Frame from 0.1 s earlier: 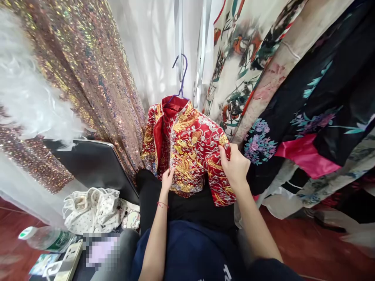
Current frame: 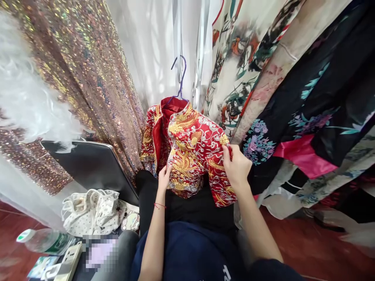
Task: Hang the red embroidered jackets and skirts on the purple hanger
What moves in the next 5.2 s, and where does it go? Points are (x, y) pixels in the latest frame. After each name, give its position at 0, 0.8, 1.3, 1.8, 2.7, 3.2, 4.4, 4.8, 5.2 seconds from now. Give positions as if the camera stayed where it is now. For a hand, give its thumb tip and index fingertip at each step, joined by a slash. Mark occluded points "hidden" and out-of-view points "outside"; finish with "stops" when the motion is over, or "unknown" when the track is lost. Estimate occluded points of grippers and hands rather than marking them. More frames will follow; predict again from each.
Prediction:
red and gold embroidered jacket: (187, 148) (187, 151) (190, 145) (186, 144) (186, 145) (187, 143) stops
left hand: (172, 165)/(174, 166) (164, 149)/(164, 148) (169, 137)/(165, 145) (175, 150)/(174, 151) (167, 173)/(168, 173) (176, 175)/(175, 173) (176, 177)/(175, 177) (176, 175)/(175, 178) (178, 182)/(176, 179)
right hand: (223, 146)/(225, 149) (218, 149)/(223, 148) (215, 120)/(221, 117) (203, 138)/(212, 123) (187, 174)/(185, 175) (192, 174)/(190, 174) (183, 178)/(181, 179) (178, 179)/(180, 179) (178, 180)/(183, 173)

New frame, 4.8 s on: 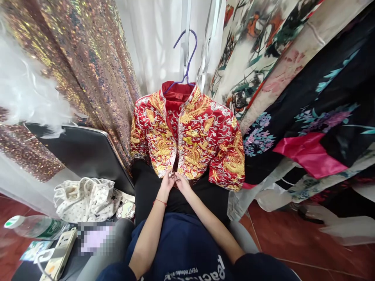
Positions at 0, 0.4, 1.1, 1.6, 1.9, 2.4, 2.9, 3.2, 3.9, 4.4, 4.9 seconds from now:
red and gold embroidered jacket: (185, 133) (185, 133) (185, 128) (186, 127) (185, 127) (184, 125) (185, 124) (186, 124) stops
left hand: (172, 168)/(171, 170) (175, 175)/(173, 172) (175, 177)/(174, 174) (176, 178)/(175, 176) (176, 179)/(175, 177) (177, 182)/(176, 181) (177, 178)/(175, 176) (176, 178)/(173, 176) (182, 172)/(179, 168) (184, 169)/(183, 165) (183, 170)/(183, 167)
right hand: (175, 171)/(176, 172) (175, 172)/(180, 166) (176, 175)/(179, 173) (176, 181)/(177, 180) (177, 183)/(177, 181) (177, 185)/(178, 181) (176, 182)/(177, 180) (175, 181)/(178, 180) (182, 173)/(186, 165) (186, 172)/(191, 161) (186, 172)/(192, 162)

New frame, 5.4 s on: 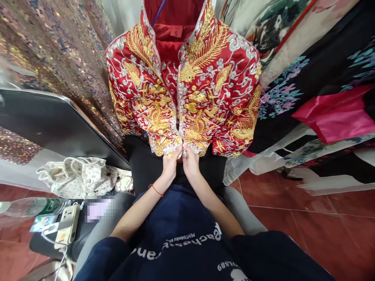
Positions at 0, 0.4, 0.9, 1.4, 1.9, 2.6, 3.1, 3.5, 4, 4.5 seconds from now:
red and gold embroidered jacket: (183, 84) (182, 85) (181, 87) (182, 90) (181, 91) (181, 90) (181, 92) (182, 91) (184, 93) (184, 88)
left hand: (182, 147)/(176, 141) (177, 146)/(172, 142) (177, 150)/(173, 145) (177, 153)/(173, 149) (176, 153)/(173, 149) (176, 158)/(172, 153) (173, 150)/(171, 150) (174, 139)/(174, 139) (174, 131)/(174, 132) (173, 122)/(172, 129)
right hand: (184, 145)/(187, 140) (176, 146)/(178, 149) (181, 155)/(182, 153) (179, 154)/(178, 155) (175, 147)/(177, 162) (173, 134)/(173, 143) (171, 132)/(171, 140) (169, 128)/(169, 134) (166, 79)/(161, 87) (165, 65)/(161, 80)

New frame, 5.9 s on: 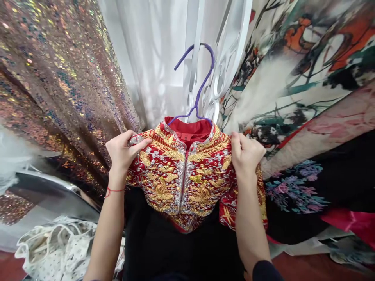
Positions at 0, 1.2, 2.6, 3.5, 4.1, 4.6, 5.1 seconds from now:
red and gold embroidered jacket: (187, 172) (201, 184) (193, 188) (191, 170) (190, 169) (188, 166) (192, 180)
left hand: (148, 137)/(132, 146) (185, 153)/(180, 142) (183, 148)/(178, 147) (170, 198)/(162, 196) (161, 205)/(153, 210) (163, 207)/(155, 212) (150, 208)/(137, 205)
right hand: (233, 133)/(233, 150) (184, 165)/(182, 170) (186, 157)/(182, 170) (181, 212)/(182, 224) (172, 217)/(173, 231) (167, 216)/(169, 214) unknown

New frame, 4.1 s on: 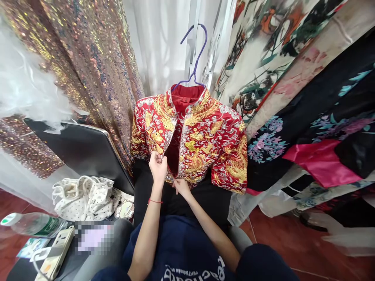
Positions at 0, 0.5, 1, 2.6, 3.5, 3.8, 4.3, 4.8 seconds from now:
red and gold embroidered jacket: (189, 136) (187, 136) (190, 138) (200, 138) (209, 154) (211, 156) (260, 153) (204, 179)
left hand: (165, 157)/(160, 160) (167, 159)/(161, 161) (157, 158)/(148, 154) (145, 97)/(141, 86) (212, 104)/(210, 105) (211, 110)/(206, 108) (213, 108)/(212, 111) (190, 183)/(192, 167)
right hand: (172, 178)/(173, 187) (168, 179)/(170, 179) unknown

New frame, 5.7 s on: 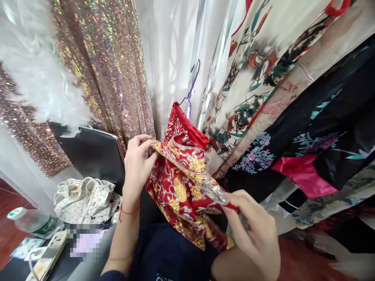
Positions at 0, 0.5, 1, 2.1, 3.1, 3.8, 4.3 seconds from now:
red and gold embroidered jacket: (185, 187) (169, 172) (161, 188) (160, 145) (137, 125) (59, 154) (85, 154)
left hand: (156, 150)/(160, 145) (151, 107)/(155, 104) (175, 131)/(183, 121) (147, 136)/(153, 130) (105, 116)/(108, 116) (32, 130)/(38, 129) (78, 146)/(84, 148)
right hand: (225, 203)/(218, 204) (202, 166)/(200, 168) (175, 150)/(175, 142) (171, 127)/(181, 108) (142, 115)/(144, 110) (59, 160)/(51, 158) (110, 205)/(111, 203)

